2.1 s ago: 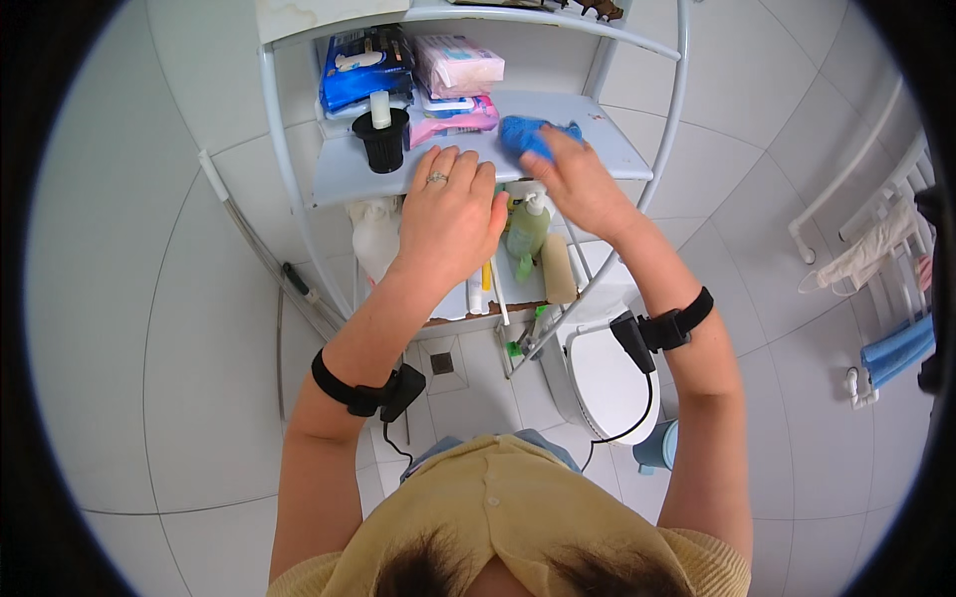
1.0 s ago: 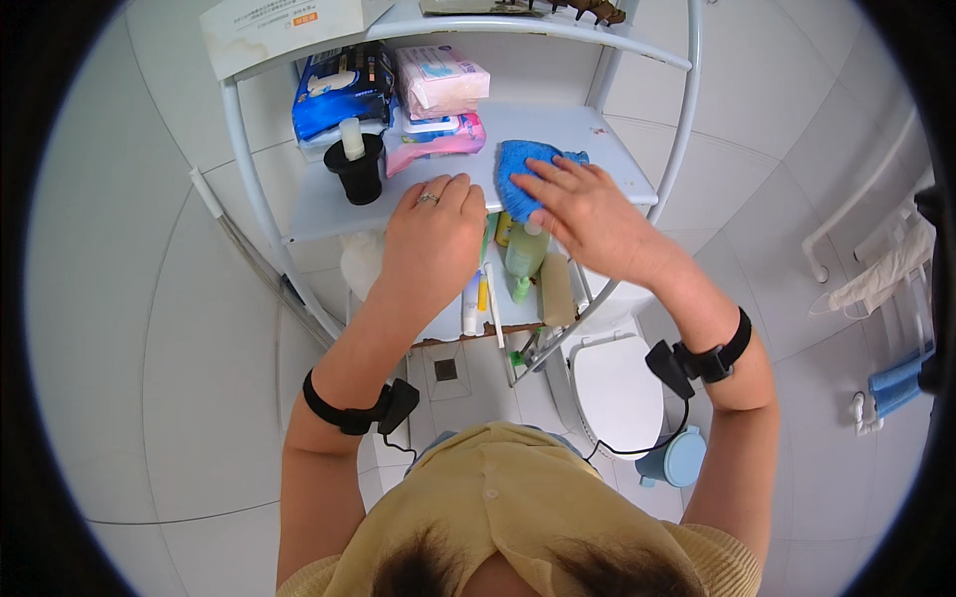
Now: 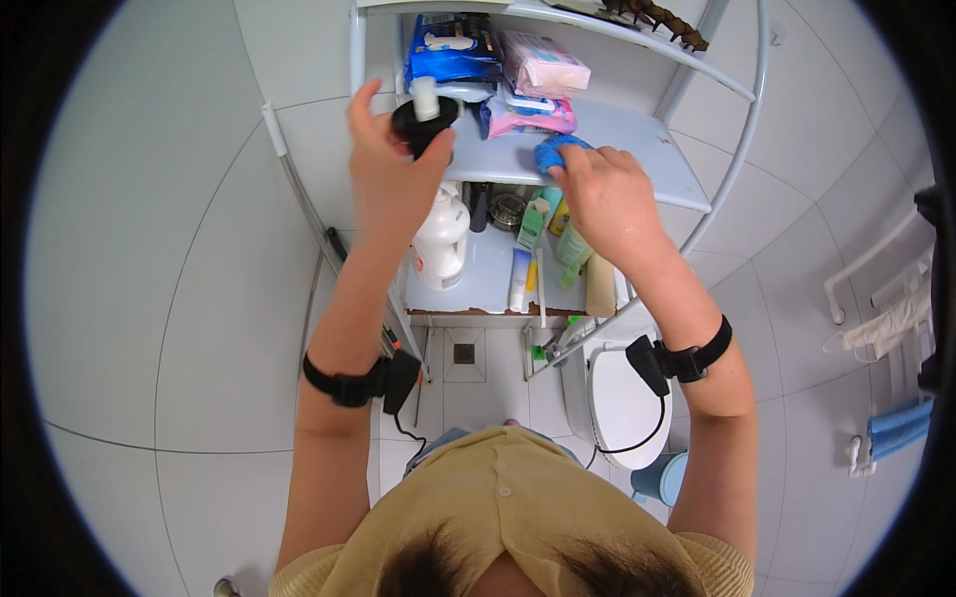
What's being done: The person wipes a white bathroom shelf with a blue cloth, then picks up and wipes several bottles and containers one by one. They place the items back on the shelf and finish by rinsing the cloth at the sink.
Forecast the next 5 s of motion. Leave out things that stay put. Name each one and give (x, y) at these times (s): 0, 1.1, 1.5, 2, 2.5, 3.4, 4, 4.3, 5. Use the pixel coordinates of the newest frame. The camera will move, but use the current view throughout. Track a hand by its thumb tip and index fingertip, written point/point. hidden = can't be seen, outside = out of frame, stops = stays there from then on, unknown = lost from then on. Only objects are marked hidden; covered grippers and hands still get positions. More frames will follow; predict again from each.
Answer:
blue cloth: (560, 154) (483, 179) (528, 152) (653, 148) (621, 113) (624, 164) (551, 287) (547, 295) (443, 279)
black cup with white stick: (426, 125) (427, 122) (441, 120) (451, 138) stops
large white pump bottle: (441, 239) (441, 239) (441, 239) (441, 239) (441, 239) (441, 235) (442, 233) (442, 231) (389, 362)
left hand: (451, 136)/(378, 84) (449, 137)/(392, 80) (461, 136)/(409, 87) (527, 175)/(541, 156) (558, 187)/(555, 180) (536, 188)/(558, 170) (450, 271)/(398, 242) (455, 256)/(416, 232) (415, 390)/(382, 361)
right hand: (560, 174)/(567, 160) (502, 215)/(484, 186) (530, 185)/(528, 159) (653, 165)/(660, 166) (607, 127)/(615, 120) (625, 187)/(630, 165) (575, 265)/(560, 271) (571, 270)/(557, 277) (450, 298)/(448, 278)

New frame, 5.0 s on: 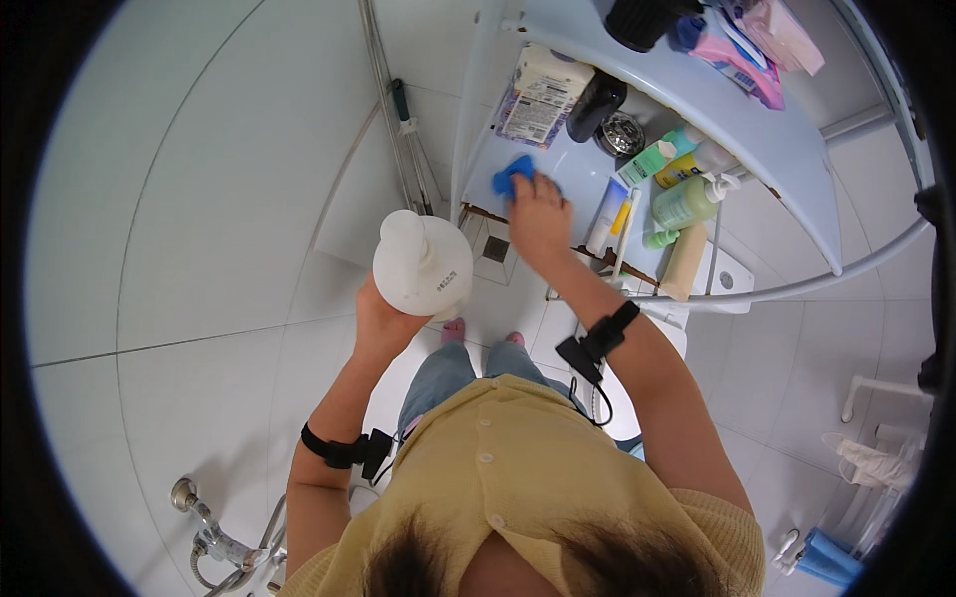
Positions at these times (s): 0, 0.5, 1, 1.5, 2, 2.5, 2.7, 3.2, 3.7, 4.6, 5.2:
blue cloth: (515, 176) (532, 189) (594, 220) (636, 274) (664, 288) (661, 296) (630, 246) (571, 155) (555, 192) (642, 312) (664, 255)
large white pump bottle: (423, 266) (440, 256) (531, 177) (537, 138) stops
toothbrush and tubes bunch: (615, 219) (615, 219) (615, 219) (615, 219) (623, 212) (614, 192) (583, 216) (511, 264) (536, 253) (611, 184) (633, 201)
small green dropper bottle: (659, 239) (659, 239) (659, 239) (659, 239) (659, 239) (659, 239) (659, 239) (659, 239) (659, 239) (659, 239) (632, 226)
left hand: (442, 303)/(414, 255) (454, 293)/(430, 245) (524, 218)/(503, 166) (525, 181)/(502, 138) (609, 229)/(602, 200) (594, 214)/(587, 184) (570, 229)/(564, 205) (505, 280)/(497, 255) (520, 272)/(522, 250) (573, 192)/(579, 153) (621, 236)/(622, 214)
right hand: (515, 200)/(521, 176) (540, 206)/(539, 188) (587, 232)/(588, 215) (637, 276)/(635, 258) (663, 294)/(659, 277) (662, 300)/(658, 281) (632, 262)/(638, 235) (575, 179)/(577, 160) (575, 217)/(574, 194) (653, 335)/(647, 302) (670, 275)/(669, 248)

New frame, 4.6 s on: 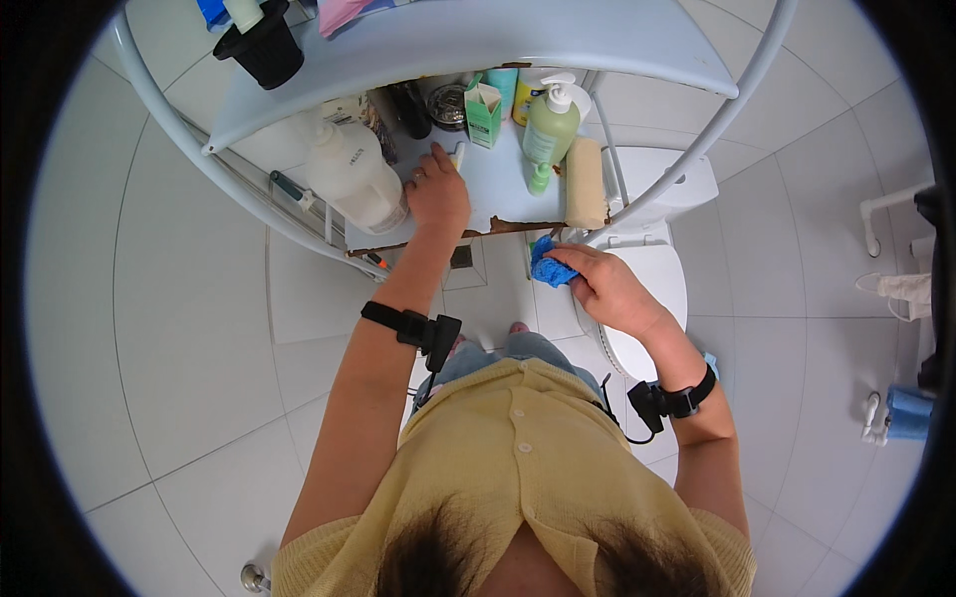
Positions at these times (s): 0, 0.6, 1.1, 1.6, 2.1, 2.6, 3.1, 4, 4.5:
blue cloth: (551, 264) (550, 195) (487, 172) (545, 216) (596, 221) (619, 228) (522, 141) (524, 153) (563, 253)
small green dropper bottle: (538, 179) (503, 185) (442, 185) (481, 172) stops
green pump bottle: (550, 127) (550, 127) (550, 127) (550, 127) (550, 127) (548, 138) (454, 243) (438, 241) (482, 198)
left hand: (452, 183)/(434, 147) (510, 198)/(499, 177) (453, 201)/(440, 182) (485, 186)/(474, 169) (531, 168)/(513, 129) (562, 160)/(519, 115) (480, 277)/(432, 220) (461, 277)/(420, 216) (503, 235)/(461, 169)
right hand: (578, 281)/(550, 252) (566, 210)/(552, 185) (501, 192)/(492, 164) (552, 219)/(544, 207) (604, 224)/(592, 206) (629, 229)/(618, 208) (532, 157)/(535, 145) (527, 180)/(531, 179) (572, 250)/(571, 247)

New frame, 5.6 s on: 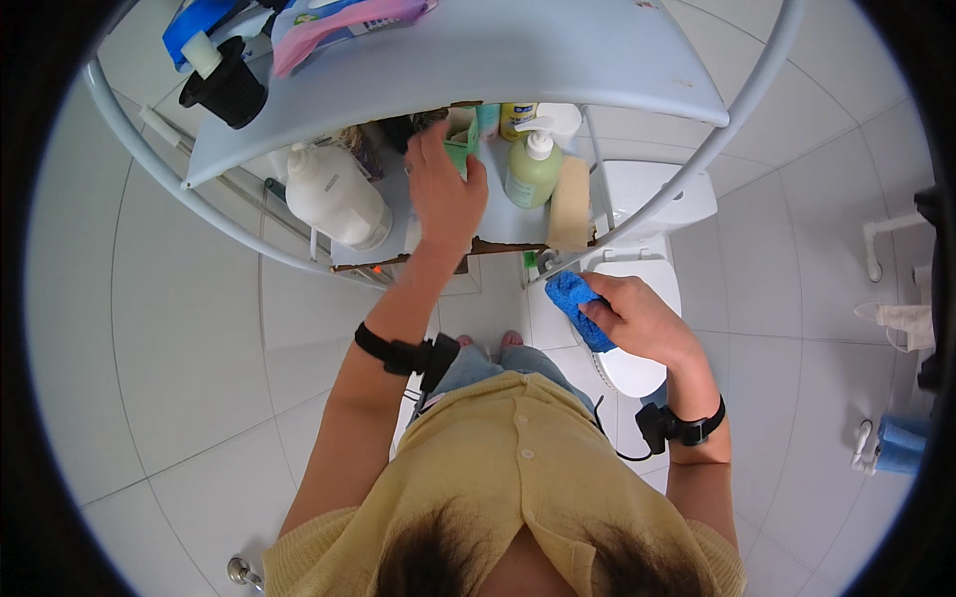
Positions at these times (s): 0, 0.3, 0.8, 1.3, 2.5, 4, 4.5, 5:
blue cloth: (578, 307) (564, 307) (544, 293) (527, 308) outside (689, 229) (581, 258) (584, 278)
small green dropper bottle: (461, 195) (461, 195) (461, 195) (461, 195) (461, 195) hidden (461, 195) (482, 197)
open green carton: (460, 137) (457, 133) (475, 164) (448, 167) (254, 33) outside stops
left hand: (485, 164)/(445, 124) (473, 144)/(438, 119) (481, 179)/(461, 142) (451, 188)/(419, 87) (281, 21)/outside (552, 89)/(544, 49) (458, 213)/(443, 182) (487, 217)/(472, 179)
right hand: (589, 307)/(581, 297) (574, 306)/(564, 293) (556, 294)/(544, 279) (544, 309)/(508, 276) outside (717, 251)/(685, 213) (604, 265)/(564, 240) (601, 287)/(565, 259)

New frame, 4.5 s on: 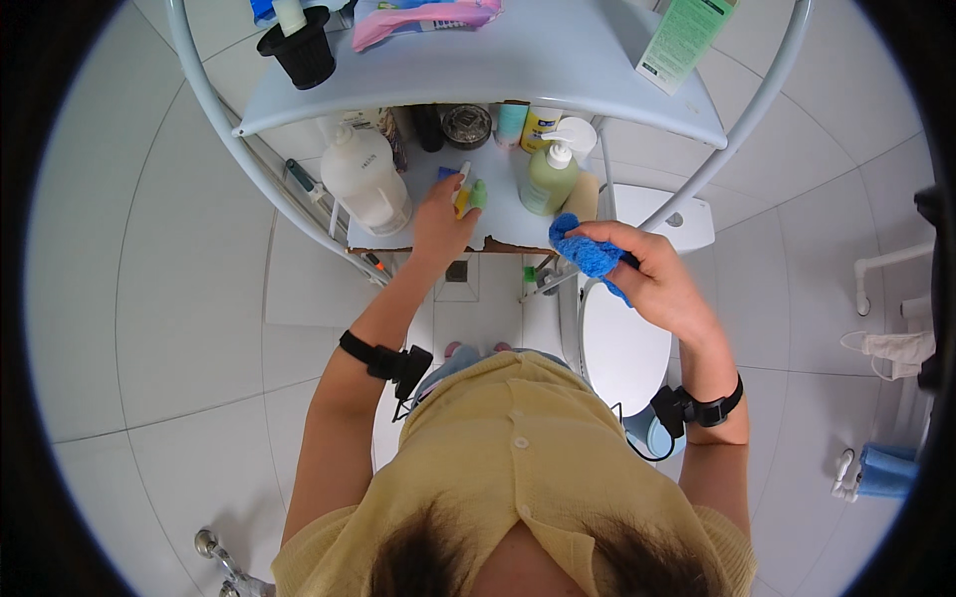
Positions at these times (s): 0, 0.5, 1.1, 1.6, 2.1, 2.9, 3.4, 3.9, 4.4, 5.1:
blue cloth: (589, 254) (590, 271) (599, 281) (602, 274) (588, 267) (618, 289) (594, 304) (601, 302) (613, 296) (628, 299)
small green dropper bottle: (478, 196) (505, 192) (591, 14) (603, 19) stops
green pump bottle: (548, 178) (548, 178) (548, 178) (548, 178) (548, 178) (580, 207) outside (553, 10) stops
left hand: (473, 211)/(463, 181) (506, 210)/(497, 174) (592, 24)/outside (514, 91)/(534, 67) (510, 188)/(498, 156) (577, 278)/(562, 144) (575, 21)/outside (537, 14)/outside (549, 232)/(552, 199) (583, 237)/(560, 176)
right hand: (608, 263)/(575, 236) (604, 281)/(575, 252) (614, 293)/(586, 259) (608, 283)/(587, 252) (596, 273)/(576, 249) (615, 287)/(597, 264) (596, 309)/(574, 278) (603, 304)/(586, 279) (620, 304)/(604, 277) (635, 304)/(619, 278)

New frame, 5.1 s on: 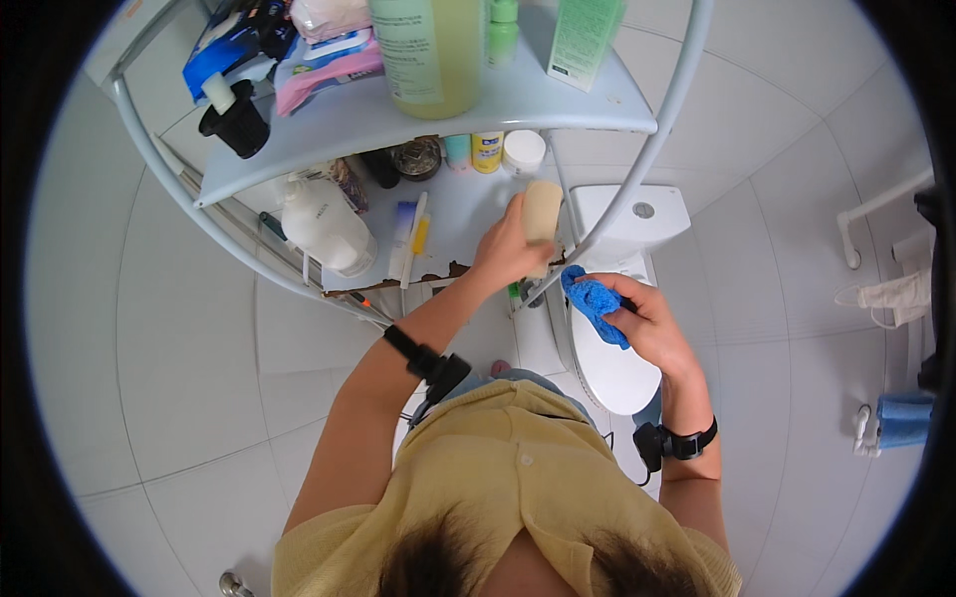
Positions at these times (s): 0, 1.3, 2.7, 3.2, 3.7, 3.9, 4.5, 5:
blue cloth: (595, 303) (530, 321) (571, 262) (465, 288) (527, 149) (528, 149) (521, 231) (497, 249)
beige bottle: (541, 221) (332, 41) (378, 111) stops
white round jar: (523, 151) (523, 151) (516, 224) (447, 250) (420, 278) (413, 286) (438, 248) (451, 252)
left hand: (548, 247)/(517, 191) (381, 101)/(276, 44) (513, 251)/(507, 196) (476, 284)/(439, 206) (450, 306)/(412, 255) (443, 315)/(408, 263) (460, 278)/(429, 224) (477, 284)/(451, 224)
right hand: (603, 308)/(582, 284) (551, 324)/(508, 304) (580, 284)/(566, 248) (498, 301)/(460, 290) (531, 165)/(535, 145) (530, 164)/(533, 146) (522, 252)/(518, 228) (513, 234)/(513, 209)

